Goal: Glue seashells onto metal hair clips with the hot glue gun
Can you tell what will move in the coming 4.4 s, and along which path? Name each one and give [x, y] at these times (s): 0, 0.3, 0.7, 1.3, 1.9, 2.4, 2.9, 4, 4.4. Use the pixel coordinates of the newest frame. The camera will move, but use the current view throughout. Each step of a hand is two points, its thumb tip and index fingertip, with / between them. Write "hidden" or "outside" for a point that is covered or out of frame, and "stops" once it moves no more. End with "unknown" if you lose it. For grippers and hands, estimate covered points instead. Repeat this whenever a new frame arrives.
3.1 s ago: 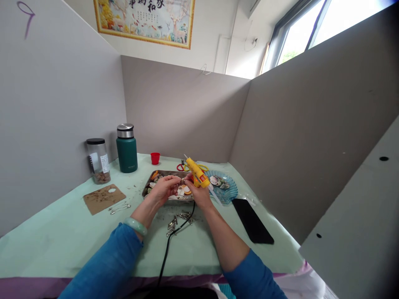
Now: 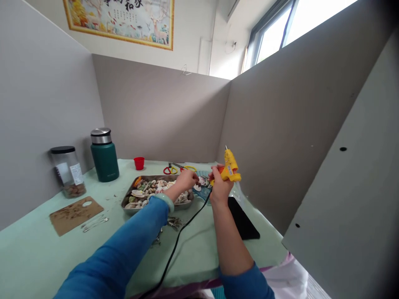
yellow hot glue gun: [231, 167] [229, 167] [215, 169] [181, 172] [178, 174] stops
small pale seashell: hidden hidden hidden hidden [163, 196] [160, 186] [159, 185] [163, 186] [164, 185]
left hand: [196, 181]/[198, 183] [196, 181]/[197, 181] [177, 174]/[179, 175] [150, 186]/[153, 186] [162, 196]/[159, 196] [162, 189]/[161, 186] [160, 188]/[158, 185] [162, 187]/[162, 187] [163, 189]/[163, 186]
right hand: [215, 167]/[219, 166] [215, 168]/[218, 168] [201, 172]/[204, 170] [169, 180]/[170, 179] [169, 183]/[171, 181] [170, 183]/[172, 181] [170, 183]/[172, 181] [166, 186]/[168, 181] [166, 185]/[169, 180]

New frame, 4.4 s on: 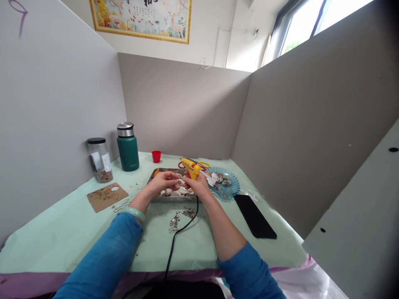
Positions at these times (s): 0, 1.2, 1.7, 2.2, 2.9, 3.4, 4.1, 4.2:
yellow hot glue gun: [194, 169] [194, 168] [197, 166] [186, 171] stops
small pale seashell: [181, 178] [180, 177] [170, 171] [167, 169] stops
left hand: [180, 181]/[180, 179] [180, 179]/[180, 177] [173, 172]/[171, 171] [169, 171]/[167, 170] [166, 169]/[166, 168] stops
right hand: [183, 178]/[185, 173] [182, 177]/[185, 173] [187, 171]/[188, 172] [181, 177]/[180, 184] stops

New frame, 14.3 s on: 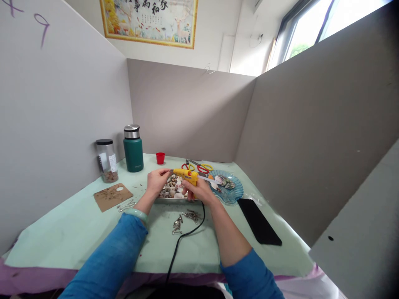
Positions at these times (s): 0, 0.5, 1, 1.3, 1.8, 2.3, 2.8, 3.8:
yellow hot glue gun: [188, 175] [191, 174] [184, 187] [183, 192] [179, 193] stops
left hand: [171, 172]/[172, 171] [169, 171]/[169, 171] [167, 169]/[167, 170] [166, 169]/[166, 169] [164, 169]/[164, 168] [172, 169]/[171, 169] stops
right hand: [183, 182]/[183, 188] [186, 180]/[186, 185] [180, 196]/[185, 191] [180, 189]/[186, 187] [171, 182]/[171, 180] [171, 176]/[171, 177] [173, 173]/[175, 171] [176, 171]/[176, 173]

